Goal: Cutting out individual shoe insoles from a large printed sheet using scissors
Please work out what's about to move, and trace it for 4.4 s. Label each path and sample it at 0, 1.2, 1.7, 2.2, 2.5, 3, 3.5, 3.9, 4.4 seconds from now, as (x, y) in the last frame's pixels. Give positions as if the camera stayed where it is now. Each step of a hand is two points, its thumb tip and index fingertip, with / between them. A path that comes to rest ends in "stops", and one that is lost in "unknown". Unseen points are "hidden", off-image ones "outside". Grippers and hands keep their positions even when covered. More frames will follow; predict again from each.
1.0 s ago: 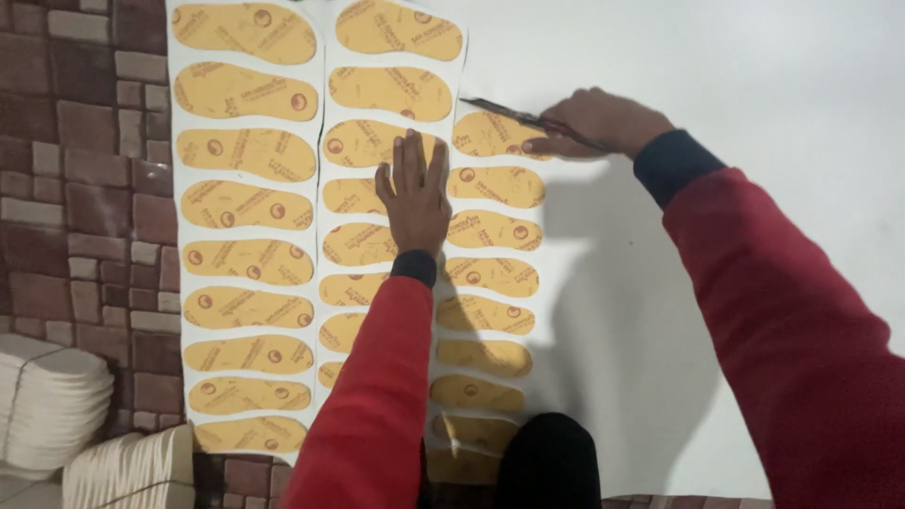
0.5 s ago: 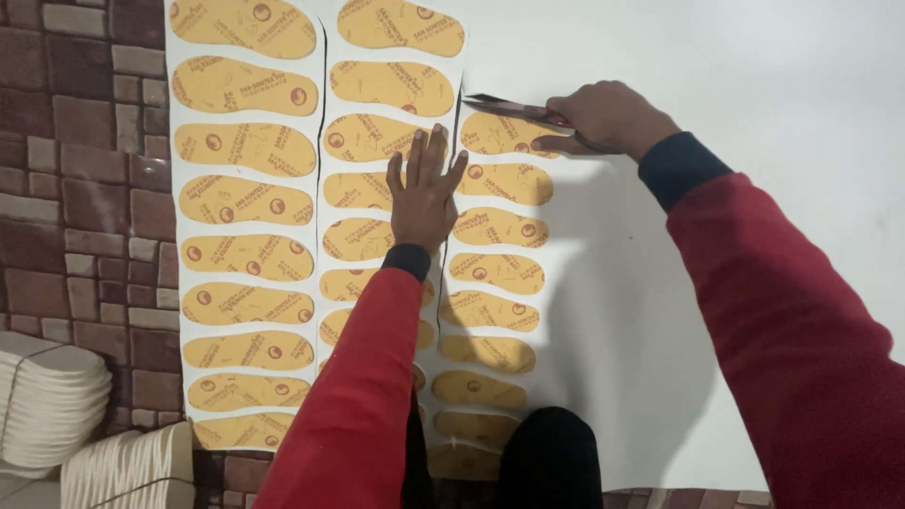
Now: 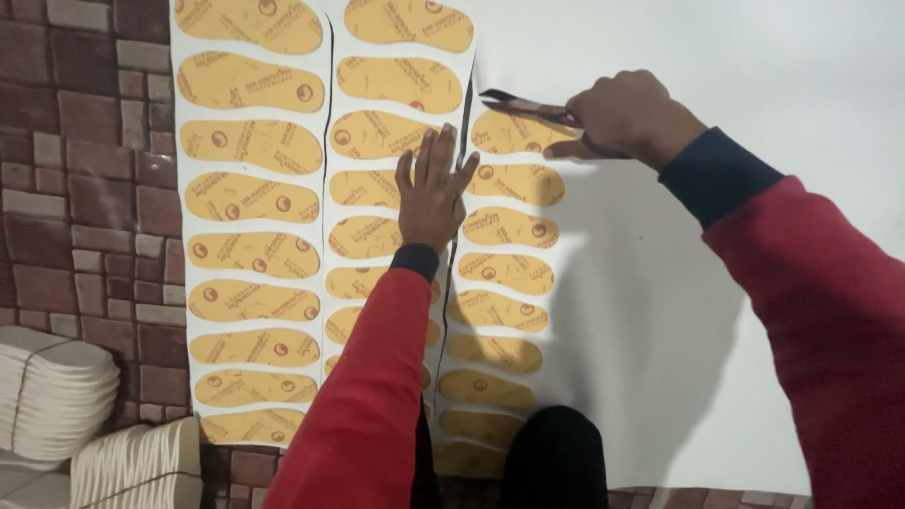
large metal scissors with a red blade: (559, 116) (565, 111) (561, 109) (605, 240) (602, 275) (604, 279) (614, 293) (513, 299) (468, 392)
left hand: (441, 183)/(478, 150) (456, 202)/(481, 158) (456, 199)/(482, 156) (477, 186)/(476, 150) (478, 180)/(476, 148) (479, 184)/(474, 151) (466, 292)/(450, 268) (449, 389)/(418, 380) (464, 426)/(417, 420)
right hand: (545, 153)/(583, 124) (542, 150)/(595, 133) (540, 127)/(573, 130) (585, 263)/(615, 237) (581, 294)/(608, 269) (589, 300)/(612, 272) (600, 310)/(626, 293) (501, 325)/(510, 295) (482, 420)/(483, 378)

